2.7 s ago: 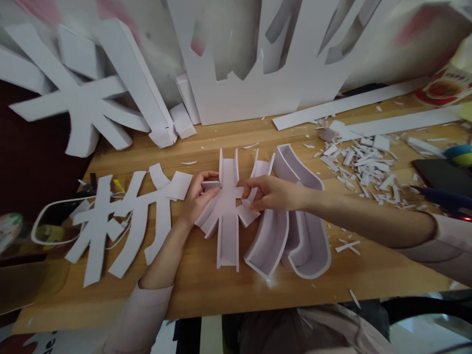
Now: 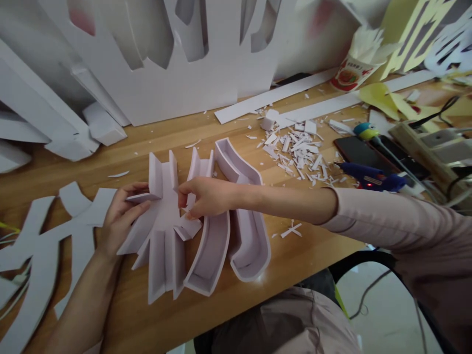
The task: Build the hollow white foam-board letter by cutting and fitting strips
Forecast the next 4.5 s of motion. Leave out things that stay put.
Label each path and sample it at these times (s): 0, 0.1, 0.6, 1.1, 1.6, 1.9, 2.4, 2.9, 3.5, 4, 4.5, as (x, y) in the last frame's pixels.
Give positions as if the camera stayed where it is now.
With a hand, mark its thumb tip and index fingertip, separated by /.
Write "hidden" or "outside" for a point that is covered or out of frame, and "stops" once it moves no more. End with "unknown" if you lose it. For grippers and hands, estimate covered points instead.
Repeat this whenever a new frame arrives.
left hand: (154, 200)/(146, 187) (154, 199)/(145, 187) (154, 200)/(145, 187) (151, 201)/(145, 187) (150, 200)/(146, 186) (150, 201)/(147, 187) (148, 201)/(148, 186) stops
right hand: (189, 219)/(184, 209) (188, 219)/(183, 209) (188, 218)/(184, 210) (189, 218)/(184, 211) (188, 218)/(181, 211) (188, 218)/(182, 210) (182, 219)/(183, 210) (179, 224)/(184, 210) (172, 227)/(181, 210) stops

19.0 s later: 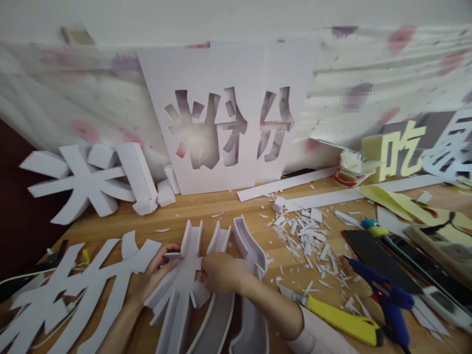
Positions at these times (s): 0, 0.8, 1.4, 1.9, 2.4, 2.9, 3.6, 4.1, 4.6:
left hand: (177, 258)/(178, 250) (178, 258)/(179, 251) (177, 259)/(179, 251) (177, 258)/(178, 251) (176, 253)/(178, 247) (171, 248)/(178, 251) (172, 247)/(177, 248) unknown

